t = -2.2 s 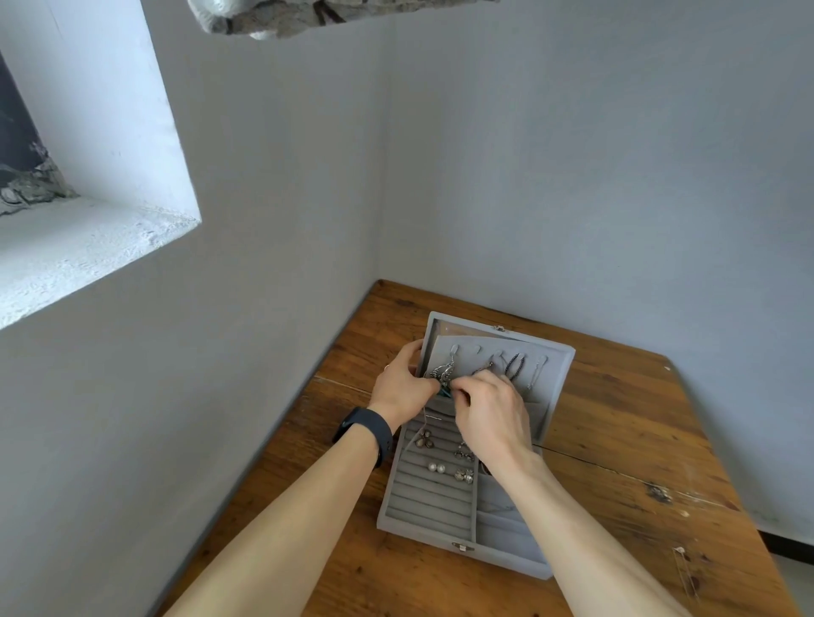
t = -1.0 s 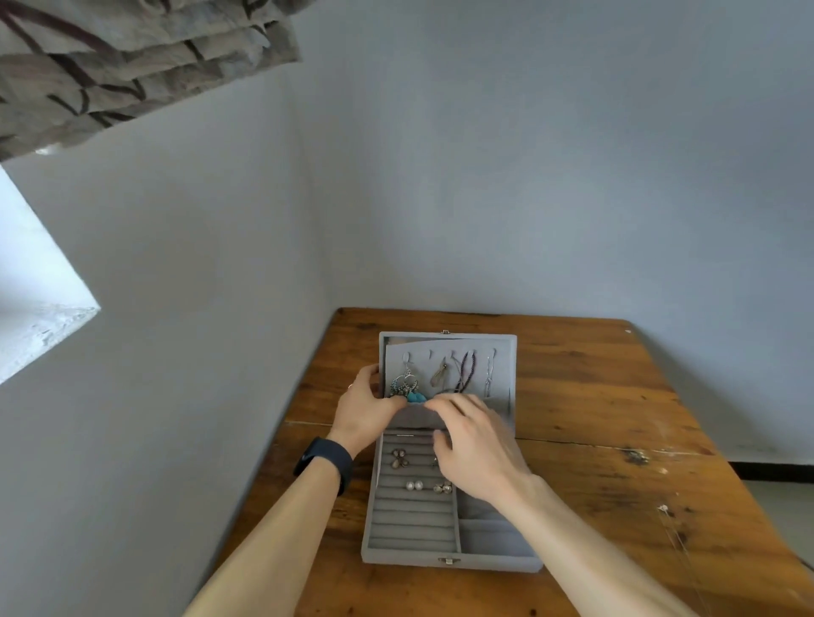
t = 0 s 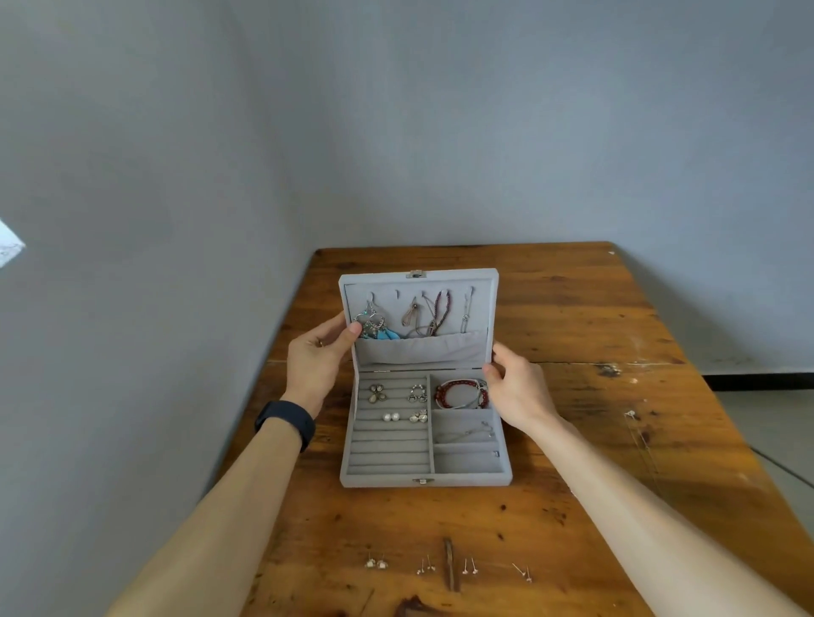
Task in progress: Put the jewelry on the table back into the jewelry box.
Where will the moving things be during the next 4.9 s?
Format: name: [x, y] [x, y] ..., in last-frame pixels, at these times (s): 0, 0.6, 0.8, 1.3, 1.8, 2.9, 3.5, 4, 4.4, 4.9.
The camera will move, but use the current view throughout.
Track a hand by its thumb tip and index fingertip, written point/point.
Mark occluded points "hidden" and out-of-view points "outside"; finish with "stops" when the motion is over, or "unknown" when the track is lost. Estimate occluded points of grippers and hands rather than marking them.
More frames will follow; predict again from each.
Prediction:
pearl stud earring: [370, 562] [370, 562] [370, 562] [372, 564] hidden hidden [361, 417] stops
pearl stud earring: [382, 564] [382, 564] [382, 564] [381, 562] [391, 502] [368, 413] stops
left hand: [358, 326]/[351, 309] [350, 377]/[335, 346] [331, 490]/[326, 453] [367, 569]/[365, 543] [305, 516]/[309, 513] [306, 519]/[308, 511] [355, 418]/[359, 414] [360, 411]/[364, 412] [356, 415]/[363, 408] [353, 439]/[362, 409]
right hand: [488, 364]/[478, 342] [477, 417]/[477, 385] [436, 526]/[431, 493] [383, 573]/[390, 548] [395, 509]/[388, 498] [364, 415]/[365, 411] [462, 467]/[474, 432] [464, 475]/[475, 434] [473, 486]/[478, 438] [486, 471]/[478, 433]

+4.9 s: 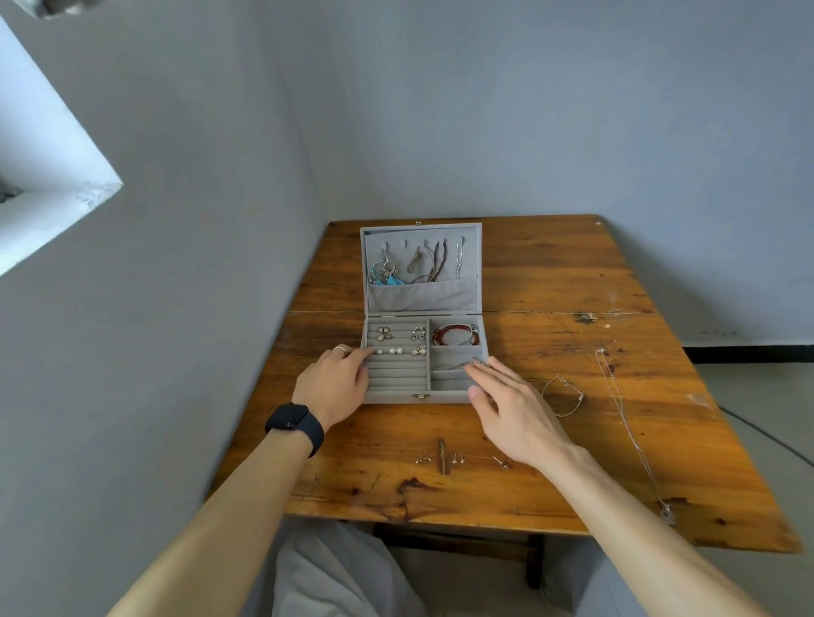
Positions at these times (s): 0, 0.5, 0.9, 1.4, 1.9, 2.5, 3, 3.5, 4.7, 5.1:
small silver stud earring: [505, 464] [505, 464] [505, 463] [533, 456] [459, 399] [421, 384] [417, 379] [421, 384] stops
small silver stud earring: [497, 459] [497, 459] [498, 460] [498, 449] hidden hidden hidden [385, 381] [414, 386] [413, 384]
left hand: [364, 364]/[371, 343] [408, 411]/[416, 389] [494, 463]/[492, 438] [495, 447]/[494, 439] [335, 420]/[340, 415] [339, 423]/[342, 419] [340, 423]/[344, 417] [382, 384]/[385, 381] [406, 386]/[415, 385] [398, 394]/[410, 378]
right hand: [473, 385]/[468, 359] [524, 471]/[520, 448] [511, 475]/[512, 466] [537, 467]/[534, 458] [462, 404]/[455, 404] [418, 377]/[416, 381] [418, 374]/[409, 370] [492, 451]/[485, 441] [493, 446]/[490, 441] [485, 455]/[483, 439]

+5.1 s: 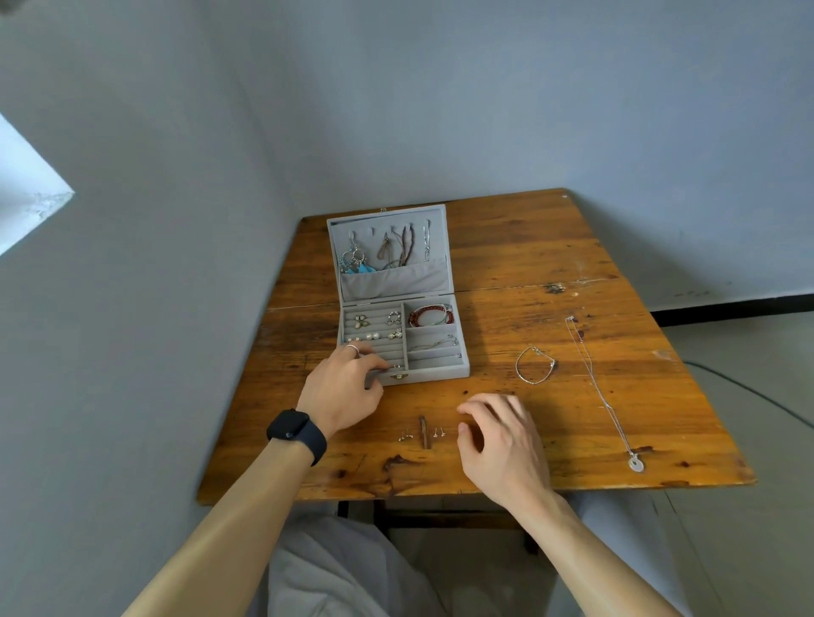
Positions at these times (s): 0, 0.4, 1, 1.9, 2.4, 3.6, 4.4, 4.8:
small crystal stud earring: [435, 434] [435, 434] [437, 432] [355, 363] [375, 367] [355, 370] stops
small crystal stud earring: [443, 434] [443, 434] [442, 432] [440, 421] [422, 383] [364, 368] stops
left hand: [377, 377]/[388, 361] [403, 422]/[409, 400] [433, 429]/[435, 424] [357, 360]/[356, 360] [379, 361]/[374, 364] [367, 365]/[346, 351] stops
right hand: [464, 427]/[462, 412] [449, 437]/[448, 422] [448, 437]/[444, 427] [446, 425]/[441, 424] [431, 387]/[424, 385] [369, 362]/[371, 363] [401, 364]/[376, 358] [395, 374]/[371, 362]

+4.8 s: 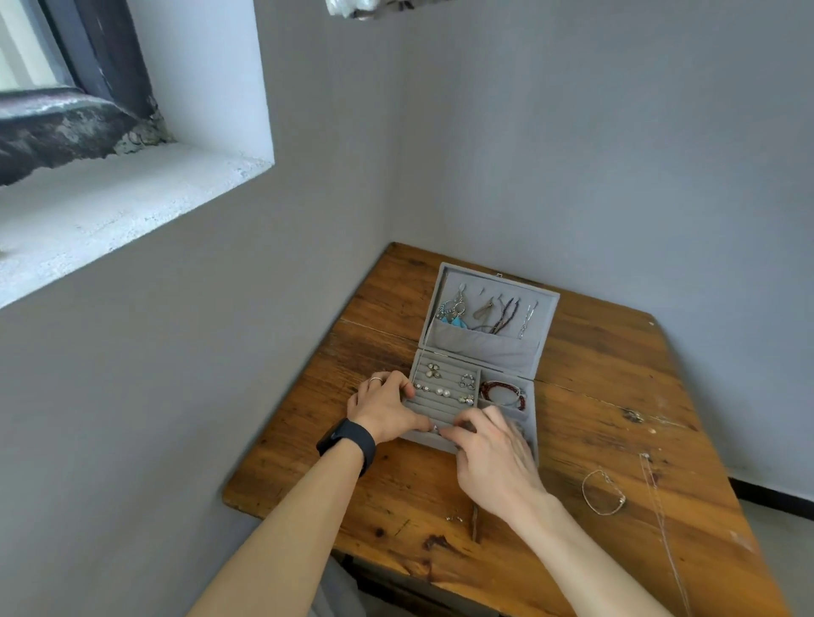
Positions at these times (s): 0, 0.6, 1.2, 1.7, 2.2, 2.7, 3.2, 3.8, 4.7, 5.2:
grey jewelry box: [477, 365] [476, 366] [448, 357] [442, 351] stops
silver pendant necklace: [666, 541] [666, 541] [666, 541] [666, 541] [678, 560] outside outside outside [610, 580] [583, 552]
left hand: [433, 427]/[415, 398] [418, 387]/[408, 362] [386, 376]/[384, 359] [615, 563]/[633, 514] outside/[651, 575] outside outside [673, 539]/[666, 535] [569, 487]/[572, 485] [536, 470]/[541, 462]
right hand: [461, 444]/[439, 420] [518, 467]/[528, 437] [500, 461]/[504, 425] outside outside outside outside outside outside outside

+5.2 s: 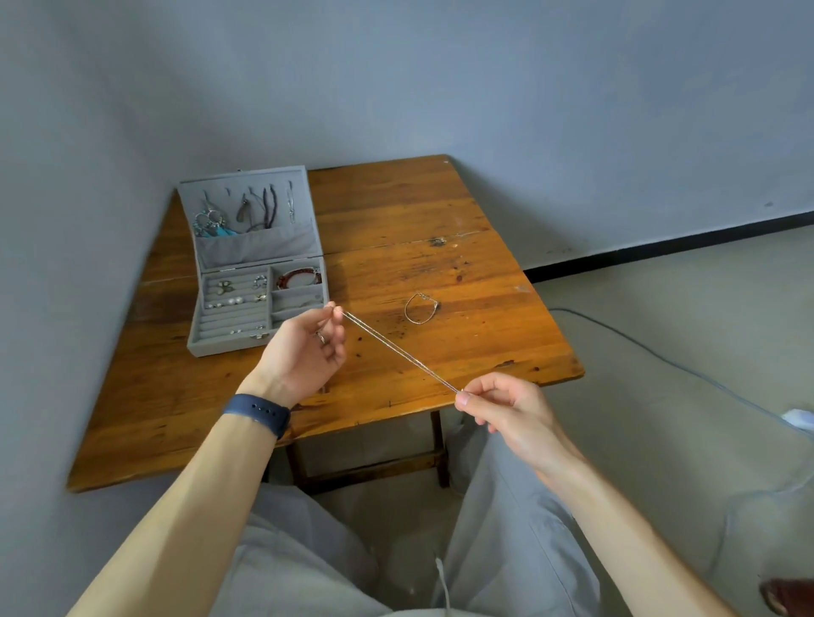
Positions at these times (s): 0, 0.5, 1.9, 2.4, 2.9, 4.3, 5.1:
silver pendant necklace: [401, 352] [394, 344] [433, 216] [422, 210] [417, 207] stops
thin silver bracelet: [421, 308] [421, 308] [421, 308] [421, 308] [421, 308] [421, 308] [430, 343]
left hand: [335, 313]/[339, 305] [318, 301]/[330, 297] [379, 202]/[381, 202] [365, 201]/[371, 202] [359, 200]/[367, 202] [414, 345]/[394, 315] [420, 337]/[418, 322]
right hand: [457, 394]/[459, 395] [468, 370]/[469, 370] [489, 208]/[483, 204] [471, 198]/[467, 196] [469, 195]/[466, 194] [424, 321]/[423, 297] [431, 323]/[428, 335]

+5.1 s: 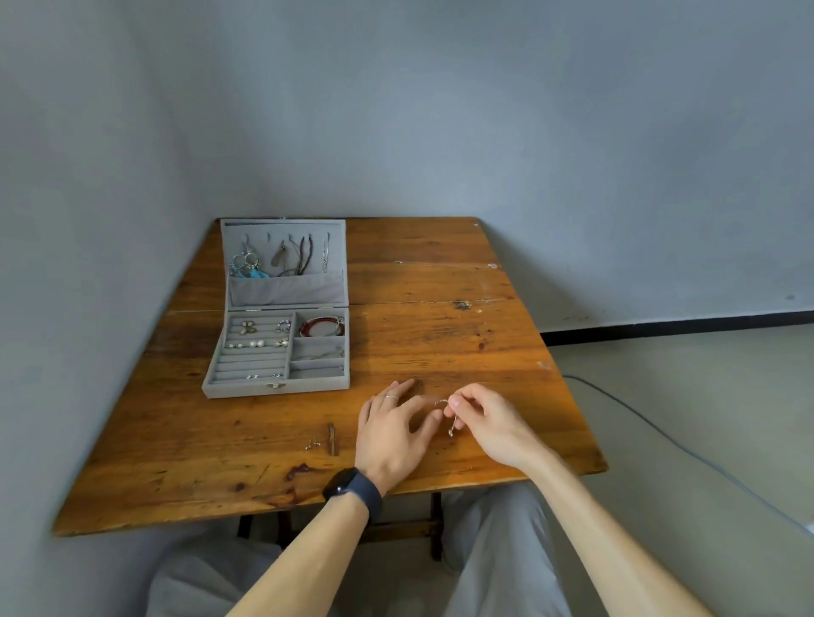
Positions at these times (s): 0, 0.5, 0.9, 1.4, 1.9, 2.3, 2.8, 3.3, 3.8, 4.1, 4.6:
thin silver bracelet: [448, 415] [466, 358] [489, 297] [476, 274] [487, 281] stops
tiny metal stud earring: [317, 444] [317, 444] [317, 444] [317, 444] [317, 444] [317, 444] [317, 444] [317, 444] [320, 442] [384, 437] [381, 438]
left hand: [439, 408]/[437, 390] [448, 335]/[445, 344] [469, 286]/[467, 290] [458, 289]/[446, 266] [459, 290]/[446, 268] [457, 305]/[450, 287] [363, 397]/[360, 365] [257, 440]/[250, 407] [257, 441]/[249, 408] [286, 449]/[284, 434] [316, 440]/[314, 440]
right hand: [451, 395]/[447, 407] [489, 359]/[482, 361] [505, 282]/[500, 289] [485, 263]/[481, 267] [500, 270]/[500, 269] [503, 301]/[501, 287] [430, 421]/[423, 396] [340, 457]/[339, 432] [324, 442]/[322, 442] [388, 442]/[383, 438] [386, 441]/[384, 438]

